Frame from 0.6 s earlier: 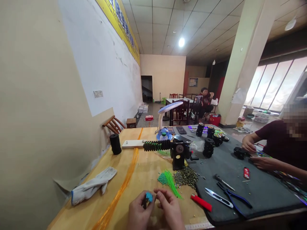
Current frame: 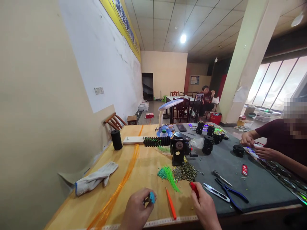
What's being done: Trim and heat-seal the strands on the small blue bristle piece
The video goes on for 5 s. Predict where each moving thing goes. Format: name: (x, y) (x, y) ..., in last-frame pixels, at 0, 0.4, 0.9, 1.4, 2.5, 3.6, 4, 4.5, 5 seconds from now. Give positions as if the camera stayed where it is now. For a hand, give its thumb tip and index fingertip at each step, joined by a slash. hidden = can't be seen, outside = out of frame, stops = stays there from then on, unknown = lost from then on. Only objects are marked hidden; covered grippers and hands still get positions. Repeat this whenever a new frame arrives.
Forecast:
small blue bristle piece: (152, 198) (152, 198) (153, 199) (154, 199) (158, 200) (153, 197) (152, 200) (148, 198) (147, 198)
red lighter: (195, 189) (177, 203) (172, 209) (171, 206) hidden (195, 191) stops
left hand: (152, 199)/(155, 201) (150, 201)/(155, 202) (152, 201)/(155, 203) (151, 202)/(156, 203) (154, 204)/(161, 203) (162, 196)/(159, 200) (161, 200)/(158, 204) (157, 198)/(156, 199) (152, 201)/(152, 211)
right hand: (190, 190)/(188, 191) (170, 198)/(167, 189) (165, 208)/(164, 193) (172, 197)/(164, 202) unknown

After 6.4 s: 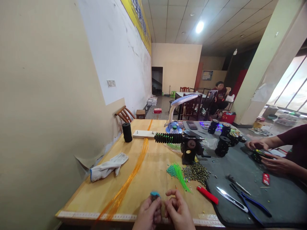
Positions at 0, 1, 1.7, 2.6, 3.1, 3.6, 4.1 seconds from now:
small blue bristle piece: (154, 194) (156, 194) (153, 197) (147, 180) (149, 186) (148, 178) (147, 171)
left hand: (162, 197)/(158, 203) (162, 196)/(158, 203) (162, 197)/(161, 199) (152, 179)/(153, 180) (159, 186)/(156, 189) unknown
right hand: (166, 199)/(166, 197) (163, 199)/(164, 193) (166, 194)/(162, 192) (162, 193)/(162, 202) (158, 189)/(158, 199) (155, 184)/(154, 193) (156, 187)/(155, 193)

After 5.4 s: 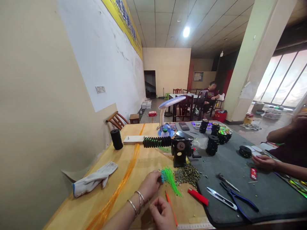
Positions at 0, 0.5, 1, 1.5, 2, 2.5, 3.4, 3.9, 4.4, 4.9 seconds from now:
small blue bristle piece: (162, 177) (146, 182) (141, 195) stops
left hand: (160, 183)/(163, 184) (155, 183)/(152, 188) (150, 193)/(147, 201) (149, 195)/(146, 203) (149, 195)/(147, 202) (149, 196)/(149, 201) (149, 195)/(149, 202) stops
right hand: (148, 204)/(152, 210) (155, 200)/(155, 205) (150, 202)/(150, 209) stops

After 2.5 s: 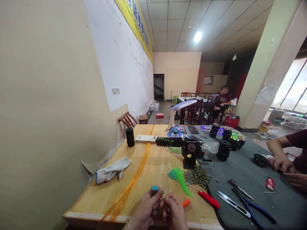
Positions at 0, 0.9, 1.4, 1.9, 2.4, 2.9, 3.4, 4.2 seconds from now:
small blue bristle piece: (155, 189) (155, 189) (155, 189) (155, 189) (155, 189) (154, 191) (150, 191) (152, 200)
left hand: (163, 189)/(161, 196) (162, 189)/(161, 197) (163, 189)/(162, 197) (163, 190)/(161, 198) (163, 189)/(161, 198) (162, 191)/(160, 194) (160, 190)/(158, 192) (161, 201)/(159, 206)
right hand: (166, 195)/(166, 203) (165, 195)/(165, 204) (164, 196)/(165, 204) (165, 196)/(165, 205) (165, 195)/(165, 204) (163, 194)/(163, 202) (161, 194)/(160, 197) (163, 193)/(164, 201)

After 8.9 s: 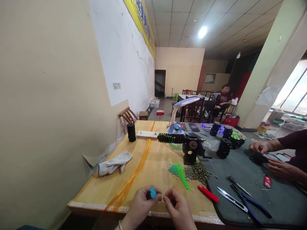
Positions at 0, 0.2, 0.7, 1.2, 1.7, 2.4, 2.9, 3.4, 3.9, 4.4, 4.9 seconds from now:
small blue bristle piece: (153, 193) (153, 194) (154, 195) (161, 206) (154, 193) (159, 203) (156, 196) (159, 202) (161, 205) (155, 194) (154, 194)
left hand: (162, 196)/(160, 194) (162, 195)/(160, 200) (162, 194)/(160, 196) (156, 204)/(164, 203) (163, 194)/(160, 199) (161, 205)/(164, 205) (163, 195)/(161, 201) (163, 204)/(164, 207) (164, 205)/(165, 208) (163, 194)/(162, 199) (161, 194)/(160, 199)
right hand: (163, 195)/(165, 202) (164, 196)/(165, 202) (164, 194)/(166, 202) (164, 192)/(164, 204) (164, 193)/(164, 198) (162, 195)/(167, 201) (163, 193)/(166, 201) (164, 197)/(168, 202) (163, 196)/(168, 201) (164, 192)/(167, 200) (179, 197)/(181, 194)

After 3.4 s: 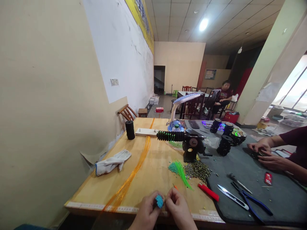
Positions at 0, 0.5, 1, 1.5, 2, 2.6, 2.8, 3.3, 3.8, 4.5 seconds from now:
small blue bristle piece: (159, 201) (161, 204) (155, 193) (153, 193) (150, 196) (150, 198) (151, 198) (154, 198) (161, 208) (157, 198)
orange needle tool: (175, 187) (175, 187) (175, 187) (175, 187) (177, 195) (171, 210) (170, 209) (169, 208) (170, 209) (170, 204)
left hand: (163, 203)/(164, 206) (164, 204)/(165, 207) (163, 194)/(162, 198) (161, 193)/(160, 198) (158, 194)/(158, 197) (158, 196)/(158, 200) (159, 196)/(159, 198) (162, 197)/(161, 201) (165, 205)/(165, 206) (164, 198)/(164, 202)
right hand: (163, 196)/(168, 201) (163, 195)/(168, 200) (164, 191)/(167, 199) (179, 196)/(181, 193) (178, 195)/(176, 200) (169, 205)/(169, 212) (171, 206)/(168, 213) (170, 206)/(165, 199) (170, 207)/(165, 201) (171, 204)/(166, 197)

